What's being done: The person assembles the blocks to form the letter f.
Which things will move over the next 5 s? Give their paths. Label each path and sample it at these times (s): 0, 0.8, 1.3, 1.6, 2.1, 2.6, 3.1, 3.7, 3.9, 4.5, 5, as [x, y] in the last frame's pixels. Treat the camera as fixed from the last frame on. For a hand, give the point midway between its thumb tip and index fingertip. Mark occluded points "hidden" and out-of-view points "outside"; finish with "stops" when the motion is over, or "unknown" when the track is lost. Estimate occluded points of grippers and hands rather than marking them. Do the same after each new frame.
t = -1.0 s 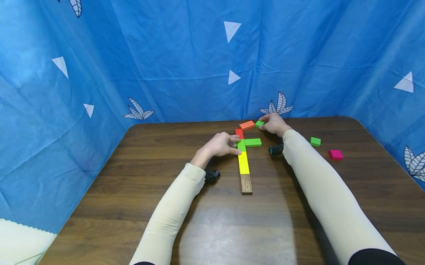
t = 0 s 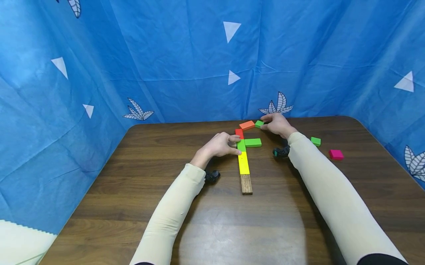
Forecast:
small green block: [316, 141] [316, 141] hidden hidden hidden hidden [309, 139] [308, 136] [305, 134] [295, 130] [288, 130]
right hand: [262, 122] [275, 123] [293, 127] [304, 126] [310, 133] [308, 136] [308, 138] [306, 133] [303, 132] [292, 129] [284, 129]

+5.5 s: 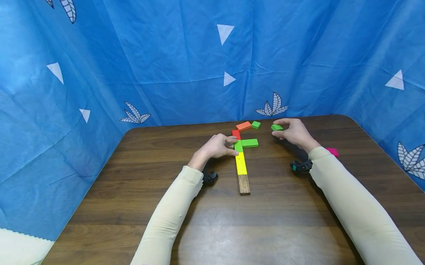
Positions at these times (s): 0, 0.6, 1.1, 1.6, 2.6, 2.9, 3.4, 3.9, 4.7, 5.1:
small green block: [277, 128] [273, 126] [267, 128] [265, 130] [263, 129] stops
right hand: [274, 128] [269, 127] [265, 129] [263, 131] [263, 129] [263, 128] [263, 128] [263, 127] [266, 128] [271, 131]

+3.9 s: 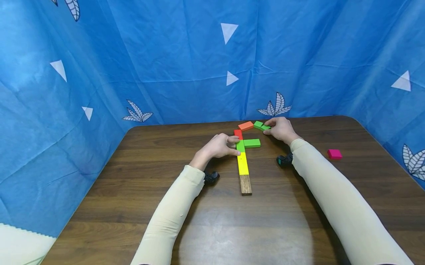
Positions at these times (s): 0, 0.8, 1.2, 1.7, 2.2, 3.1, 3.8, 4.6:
right hand: [265, 128] [269, 128] [273, 131] [287, 136] [304, 139] [329, 144] [331, 152] [328, 147]

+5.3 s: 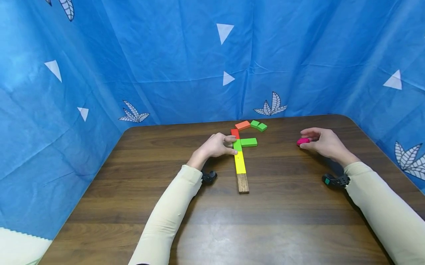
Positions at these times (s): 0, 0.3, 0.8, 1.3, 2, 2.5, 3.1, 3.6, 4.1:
pink block: [303, 141] [297, 138] [295, 135] [287, 133] [276, 130] [270, 130] stops
right hand: [302, 140] [297, 137] [293, 135] [285, 132] [274, 130] [269, 131] stops

